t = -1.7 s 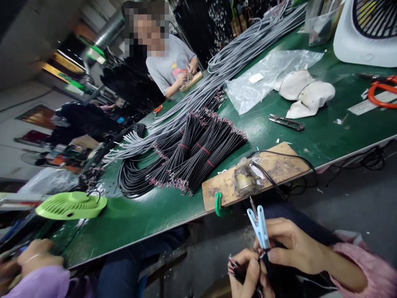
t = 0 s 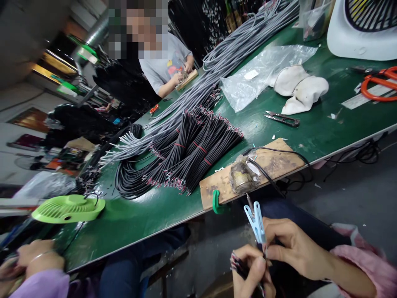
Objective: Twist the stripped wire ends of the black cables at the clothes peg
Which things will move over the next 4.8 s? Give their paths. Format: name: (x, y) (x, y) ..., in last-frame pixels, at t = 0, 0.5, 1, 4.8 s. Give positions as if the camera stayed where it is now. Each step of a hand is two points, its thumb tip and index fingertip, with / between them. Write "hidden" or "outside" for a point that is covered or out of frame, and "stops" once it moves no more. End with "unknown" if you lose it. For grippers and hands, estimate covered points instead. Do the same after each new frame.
bundle of black cables with stripped ends: (249, 275) (248, 270) (246, 266) (255, 275)
right hand: (261, 252)/(266, 259) (254, 205)/(250, 225) (260, 196)/(252, 226) (271, 231)/(267, 242)

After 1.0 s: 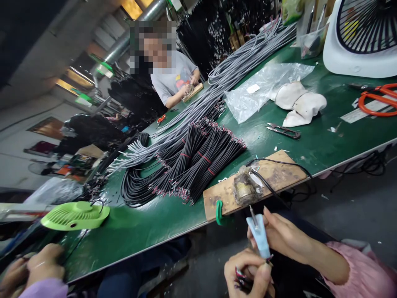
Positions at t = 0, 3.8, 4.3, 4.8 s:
bundle of black cables with stripped ends: (249, 283) (259, 294) (277, 291) (276, 297)
left hand: (264, 267)/(262, 268) (275, 275)/(275, 285) (282, 270)/(275, 265) (270, 268)/(279, 282)
right hand: (263, 208)/(255, 239) (274, 246)/(271, 257) (271, 259)/(274, 272) (280, 265)/(276, 268)

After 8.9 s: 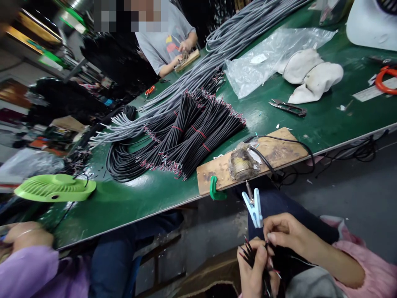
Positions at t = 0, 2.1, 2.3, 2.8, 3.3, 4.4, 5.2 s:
bundle of black cables with stripped ends: (262, 268) (254, 260) (253, 261) (256, 262) (255, 262) (244, 252) (263, 261)
right hand: (264, 236)/(267, 244) (256, 225)/(268, 238) (263, 225)/(266, 237) (266, 227)/(268, 240) (268, 227)/(265, 237) (257, 193)/(252, 216) (256, 237)/(260, 244)

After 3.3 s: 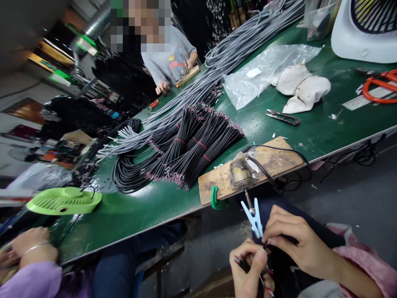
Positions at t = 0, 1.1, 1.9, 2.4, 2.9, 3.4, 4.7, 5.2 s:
bundle of black cables with stripped ends: (256, 273) (245, 263) (265, 272) (259, 279) (261, 279) (259, 281) hidden (269, 271)
left hand: (262, 250)/(267, 263) (260, 244)/(260, 245) (272, 254)/(266, 250) (261, 252)/(267, 272) (261, 248)/(269, 268) (259, 256)/(274, 276) unknown
right hand: (267, 236)/(266, 247) (254, 203)/(251, 226) (256, 247)/(261, 255) (264, 244)/(261, 252) (267, 242)/(270, 253) (268, 242)/(266, 252) (255, 199)/(247, 220) (258, 246)/(261, 247)

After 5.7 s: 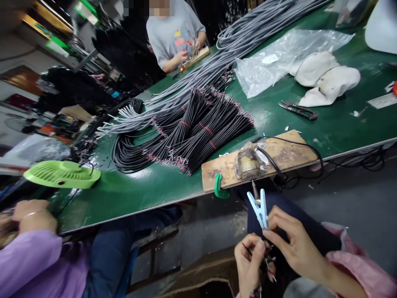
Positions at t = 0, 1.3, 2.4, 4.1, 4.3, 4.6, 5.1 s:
bundle of black cables with stripped ends: (268, 267) (274, 272) (273, 270) (274, 272) (270, 270) (267, 275) (269, 275)
left hand: (261, 241)/(265, 253) (274, 241)/(268, 262) (266, 249)/(265, 249) (288, 250)/(279, 247) unknown
right hand: (266, 228)/(272, 242) (268, 239)/(273, 243) (269, 240)/(276, 248) (258, 257)/(256, 256) (255, 235)/(261, 244) (260, 228)/(270, 243) (268, 235)/(264, 240)

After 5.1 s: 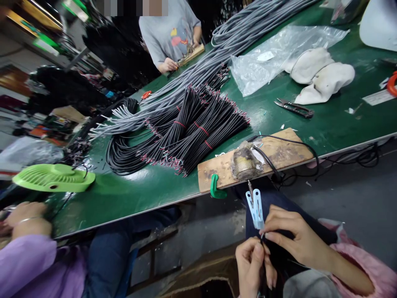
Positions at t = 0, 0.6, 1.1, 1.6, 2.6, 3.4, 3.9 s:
bundle of black cables with stripped ends: (265, 275) (264, 275) (264, 276) (262, 276) (249, 248) (244, 273) (255, 261)
left hand: (258, 243)/(268, 258) (254, 242)/(265, 258) (253, 243)/(266, 261) (257, 244)/(263, 251) (264, 236)/(263, 238) (196, 263)/(202, 264) (228, 244)/(231, 238)
right hand: (265, 234)/(260, 239) (268, 231)/(262, 233) (262, 231)/(259, 233) (261, 237)/(265, 245) (262, 188)/(251, 213) (264, 257)/(248, 240) (265, 254)/(265, 250)

